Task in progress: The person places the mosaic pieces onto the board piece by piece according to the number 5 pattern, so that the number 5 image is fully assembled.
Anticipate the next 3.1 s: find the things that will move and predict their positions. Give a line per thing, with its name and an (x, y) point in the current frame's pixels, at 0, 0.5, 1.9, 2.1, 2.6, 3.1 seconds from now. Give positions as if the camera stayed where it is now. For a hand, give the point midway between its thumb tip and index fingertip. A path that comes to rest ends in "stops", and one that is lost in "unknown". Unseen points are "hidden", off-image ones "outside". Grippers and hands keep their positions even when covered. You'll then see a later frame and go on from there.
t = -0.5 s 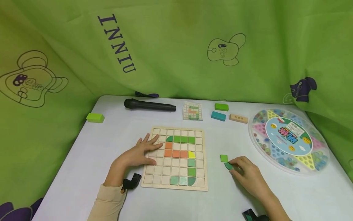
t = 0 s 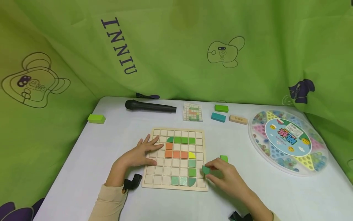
teal quarter-circle mosaic piece: (206, 169) (170, 178) (167, 180) stops
green square mosaic piece: (224, 158) (224, 158) (224, 158) (224, 158) (224, 159) (201, 166)
right hand: (205, 174) (169, 181) (168, 180) (183, 170) (225, 161) (202, 168)

